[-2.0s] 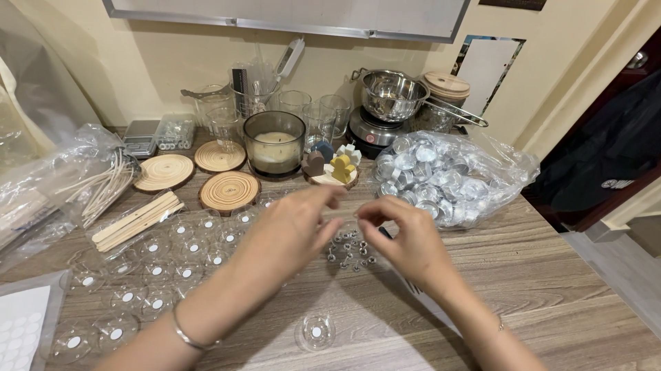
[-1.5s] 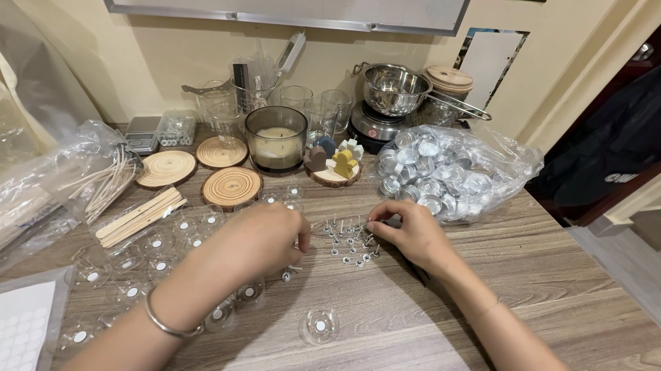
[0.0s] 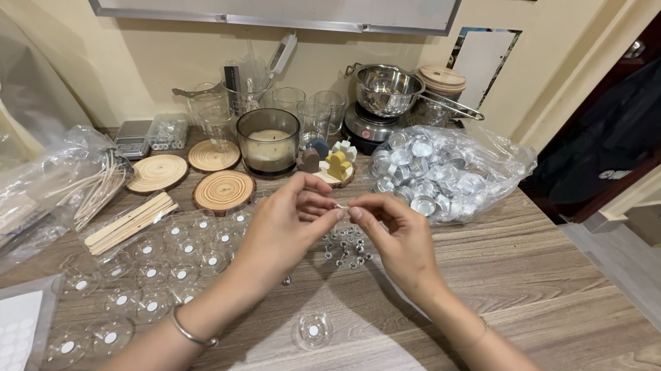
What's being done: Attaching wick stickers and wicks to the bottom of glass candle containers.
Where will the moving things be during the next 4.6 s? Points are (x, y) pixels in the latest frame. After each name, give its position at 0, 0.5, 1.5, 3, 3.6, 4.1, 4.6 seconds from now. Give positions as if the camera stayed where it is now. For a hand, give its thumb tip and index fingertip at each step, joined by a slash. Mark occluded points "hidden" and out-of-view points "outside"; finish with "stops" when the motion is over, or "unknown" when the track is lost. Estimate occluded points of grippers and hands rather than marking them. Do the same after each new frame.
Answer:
short wick with metal tab: (343, 208) (344, 213) (371, 238) hidden hidden hidden hidden
short wick with metal tab: hidden hidden (291, 259) (344, 220) (382, 198) (366, 231) hidden
left hand: (342, 215)/(331, 199) (338, 220)/(336, 207) (274, 258)/(282, 264) (337, 216)/(343, 221) (298, 219)/(295, 206) (268, 247)/(271, 247) (274, 240)/(277, 245)
right hand: (355, 214)/(350, 207) (354, 214)/(352, 209) (371, 234)/(376, 229) (344, 231)/(350, 219) (386, 198)/(384, 193) (369, 227)/(371, 219) (375, 212)/(376, 204)

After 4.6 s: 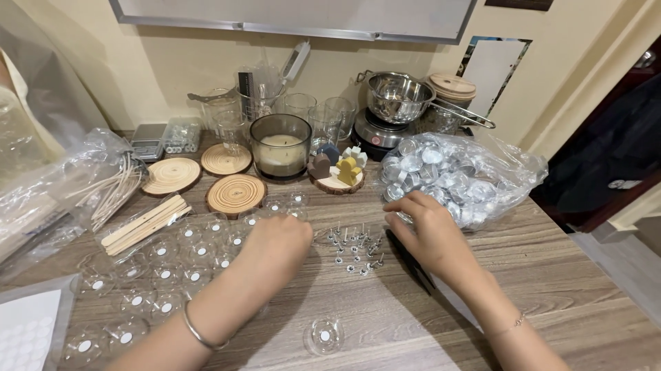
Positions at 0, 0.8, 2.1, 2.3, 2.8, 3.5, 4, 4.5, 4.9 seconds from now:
short wick with metal tab: (310, 239) (353, 229) (359, 223) (358, 223) (356, 218) (327, 242) hidden hidden hidden
short wick with metal tab: hidden hidden hidden hidden hidden hidden hidden (304, 241) (319, 235)
left hand: (287, 245)/(290, 250) (346, 234)/(343, 237) (351, 236)/(351, 227) (350, 236)/(351, 226) (345, 222)/(345, 214) (319, 247)/(316, 244) (306, 241)/(304, 239) (281, 241)/(284, 247) (309, 231)/(301, 231)
right hand: (389, 219)/(389, 210) (351, 243)/(353, 224) (362, 233)/(366, 219) (366, 230)/(366, 216) (366, 230)/(364, 218) (376, 222)/(377, 206) (383, 219)/(381, 204) (377, 221)/(373, 210) (373, 223)/(367, 214)

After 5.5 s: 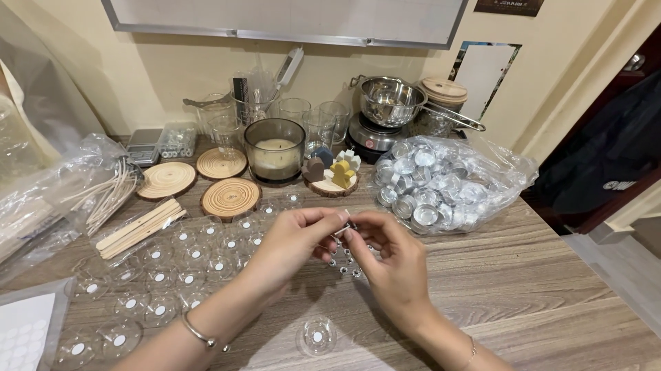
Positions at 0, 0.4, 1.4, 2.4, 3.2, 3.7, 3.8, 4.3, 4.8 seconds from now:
short wick with metal tab: (346, 226) (353, 217) (347, 224) (345, 220) (374, 233) (373, 235) (373, 237) hidden hidden
short wick with metal tab: hidden hidden hidden hidden hidden hidden hidden (289, 260) (331, 236)
left hand: (342, 215)/(354, 222) (330, 242)/(335, 245) (333, 225)/(336, 228) (336, 218)/(336, 219) (295, 252)/(293, 247) (290, 252)/(292, 250) (287, 249)/(290, 250) (275, 256)/(275, 246) (333, 244)/(326, 247)
right hand: (350, 236)/(351, 220) (354, 232)/(354, 218) (352, 235)/(350, 225) (347, 238)/(348, 219) (376, 223)/(377, 220) (378, 225)/(378, 222) (375, 231)/(377, 226) (393, 210)/(390, 201) (339, 250)/(335, 233)

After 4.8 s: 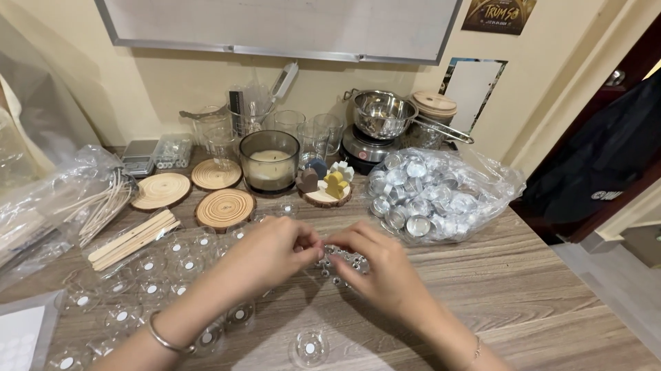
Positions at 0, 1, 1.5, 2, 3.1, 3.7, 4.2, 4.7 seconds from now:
short wick with metal tab: (322, 247) (324, 247) (324, 240) (324, 237) (366, 219) (365, 244) hidden hidden
short wick with metal tab: hidden hidden hidden hidden hidden (266, 277) (272, 271) (323, 249)
left hand: (324, 255)/(317, 258) (318, 251)/(313, 253) (320, 239)/(318, 243) (319, 243)/(319, 245) (293, 245)/(301, 227) (262, 264)/(265, 264) (255, 265)/(258, 264) (321, 246)/(322, 253)
right hand: (330, 260)/(327, 244) (330, 257)/(326, 248) (332, 252)/(326, 238) (334, 245)/(329, 236) (369, 226)/(368, 223) (367, 240)/(369, 235) (369, 223)/(365, 212) (327, 264)/(327, 241)

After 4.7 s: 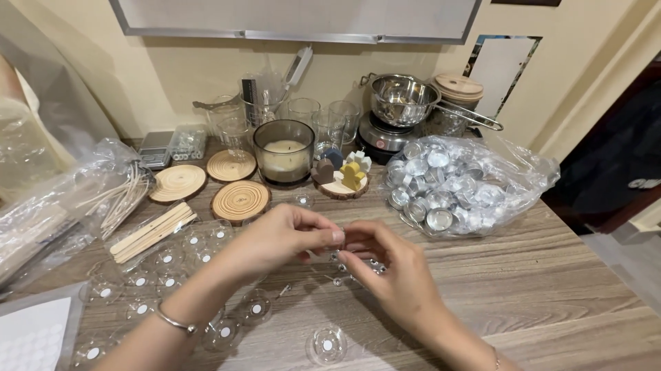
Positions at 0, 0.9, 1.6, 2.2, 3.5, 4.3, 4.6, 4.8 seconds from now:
short wick with metal tab: (340, 241) (355, 226) (356, 226) (390, 224) hidden hidden hidden hidden
short wick with metal tab: hidden hidden (330, 280) (334, 278) (351, 223) (352, 223) (352, 221) (356, 220)
left hand: (338, 238)/(339, 245) (356, 236)/(357, 216) (350, 235)/(351, 224) (331, 274)/(332, 271) (347, 232)/(353, 236) (352, 233)/(346, 217) (352, 230)/(347, 212) (351, 224)/(351, 212)
right hand: (344, 257)/(344, 232) (360, 239)/(360, 224) (366, 231)/(365, 227) (396, 221)/(394, 218) (354, 243)/(350, 235) (365, 233)/(363, 222) stops

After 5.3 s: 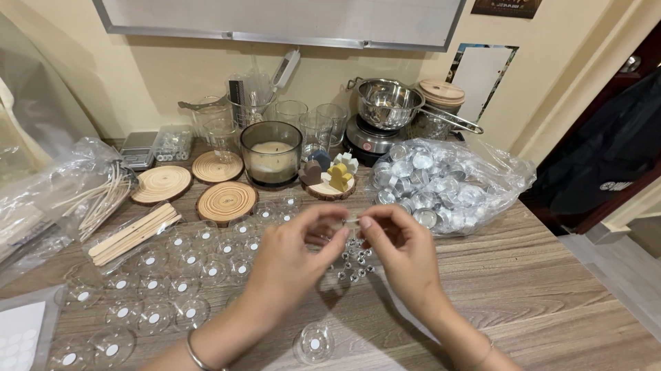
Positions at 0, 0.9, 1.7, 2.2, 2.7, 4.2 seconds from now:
short wick with metal tab: (352, 221) (338, 226) hidden hidden hidden hidden
short wick with metal tab: hidden (269, 286) (331, 247) (335, 244) (339, 233) (348, 232)
left hand: (345, 232)/(348, 215) (257, 282)/(272, 274) (328, 246)/(326, 248) (333, 241)/(336, 252) (329, 243)/(331, 236) (286, 256)/(281, 219)
right hand: (364, 225)/(359, 223) (344, 225)/(347, 216) (336, 257)/(332, 242) (345, 250)/(338, 238) (354, 238)/(344, 227) (345, 228)/(352, 226)

